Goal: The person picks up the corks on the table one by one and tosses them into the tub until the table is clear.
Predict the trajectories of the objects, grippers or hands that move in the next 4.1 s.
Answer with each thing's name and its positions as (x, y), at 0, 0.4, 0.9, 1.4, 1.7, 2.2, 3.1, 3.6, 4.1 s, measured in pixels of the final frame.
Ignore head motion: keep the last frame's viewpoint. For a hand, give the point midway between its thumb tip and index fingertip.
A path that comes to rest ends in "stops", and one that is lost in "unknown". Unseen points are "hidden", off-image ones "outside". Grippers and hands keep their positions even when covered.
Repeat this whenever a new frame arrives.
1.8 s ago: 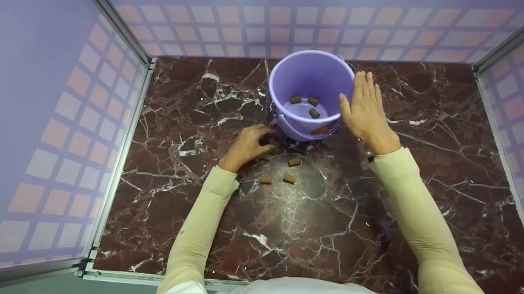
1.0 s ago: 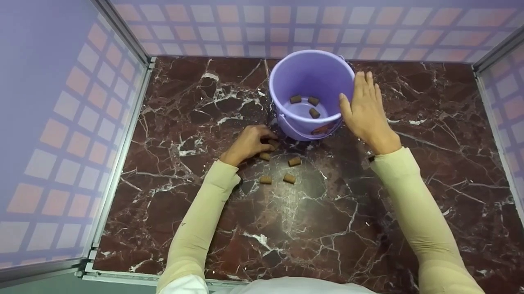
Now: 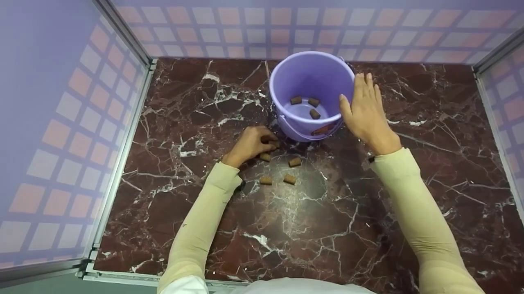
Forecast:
brown cork: (274, 144) (272, 141) (269, 132) (268, 123) (268, 117) (271, 110) (281, 99) (287, 97) (290, 97)
left hand: (273, 141) (270, 137) (268, 130) (266, 120) (266, 115) (269, 108) (279, 97) (286, 94) (289, 94)

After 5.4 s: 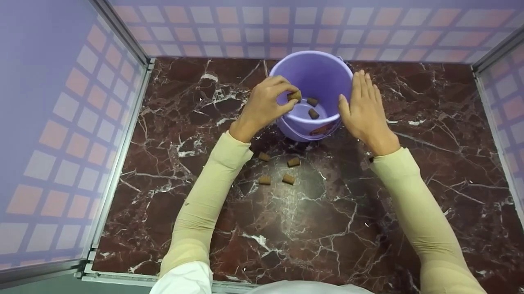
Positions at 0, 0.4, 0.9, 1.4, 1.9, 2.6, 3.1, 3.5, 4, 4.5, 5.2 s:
brown cork: (294, 96) (294, 95) (290, 106) stops
left hand: (294, 94) (294, 92) (292, 93) (289, 94) (284, 98) (267, 104) (262, 117) (263, 125) (264, 135) (265, 144) (267, 151)

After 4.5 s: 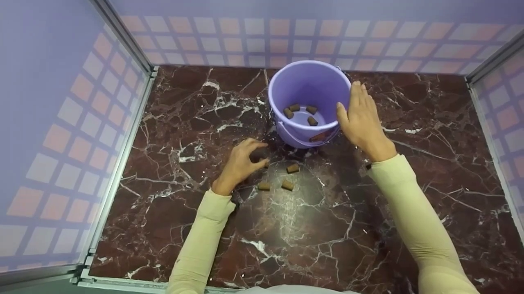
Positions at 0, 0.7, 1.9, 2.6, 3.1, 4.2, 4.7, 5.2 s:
brown cork: (266, 164) (266, 164) (265, 162) (265, 162) (265, 161) (262, 146) (263, 139) (267, 130)
left hand: (265, 150) (267, 157) (265, 160) (265, 159) (265, 158) (262, 144) (263, 137) (267, 127)

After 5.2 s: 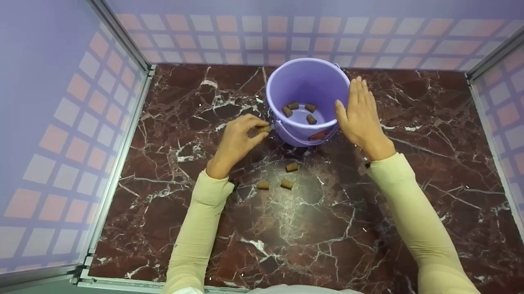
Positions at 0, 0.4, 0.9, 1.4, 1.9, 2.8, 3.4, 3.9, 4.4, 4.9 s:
brown cork: (264, 129) (266, 123) (271, 114) (277, 107) (282, 104) (288, 102) hidden hidden (293, 117) (293, 117)
left hand: (265, 126) (268, 121) (272, 111) (278, 104) (283, 102) (289, 99) unknown

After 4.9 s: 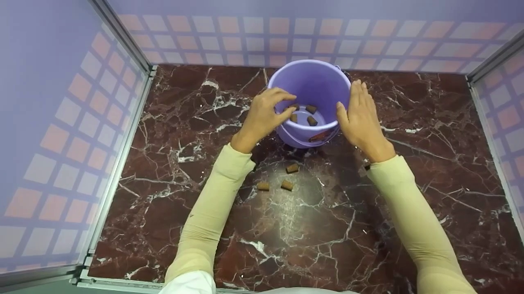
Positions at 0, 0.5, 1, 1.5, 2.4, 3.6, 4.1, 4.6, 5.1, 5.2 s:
left hand: (292, 100) (291, 100) (278, 104) (266, 116) (260, 147) (261, 170) (263, 178) stops

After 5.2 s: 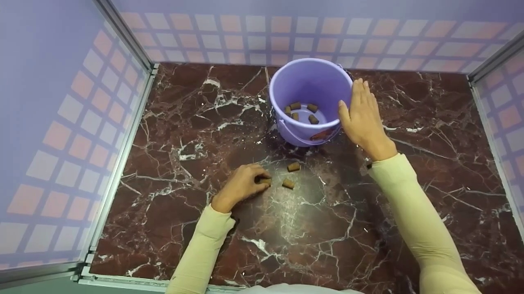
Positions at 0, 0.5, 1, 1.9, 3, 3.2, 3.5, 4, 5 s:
brown cork: (265, 181) (267, 180) (267, 175) (273, 151) (278, 120) (281, 116) (287, 112) (292, 108) (296, 106)
left hand: (267, 177) (268, 177) (268, 172) (273, 149) (278, 117) (281, 113) (286, 109) (292, 104) (296, 102)

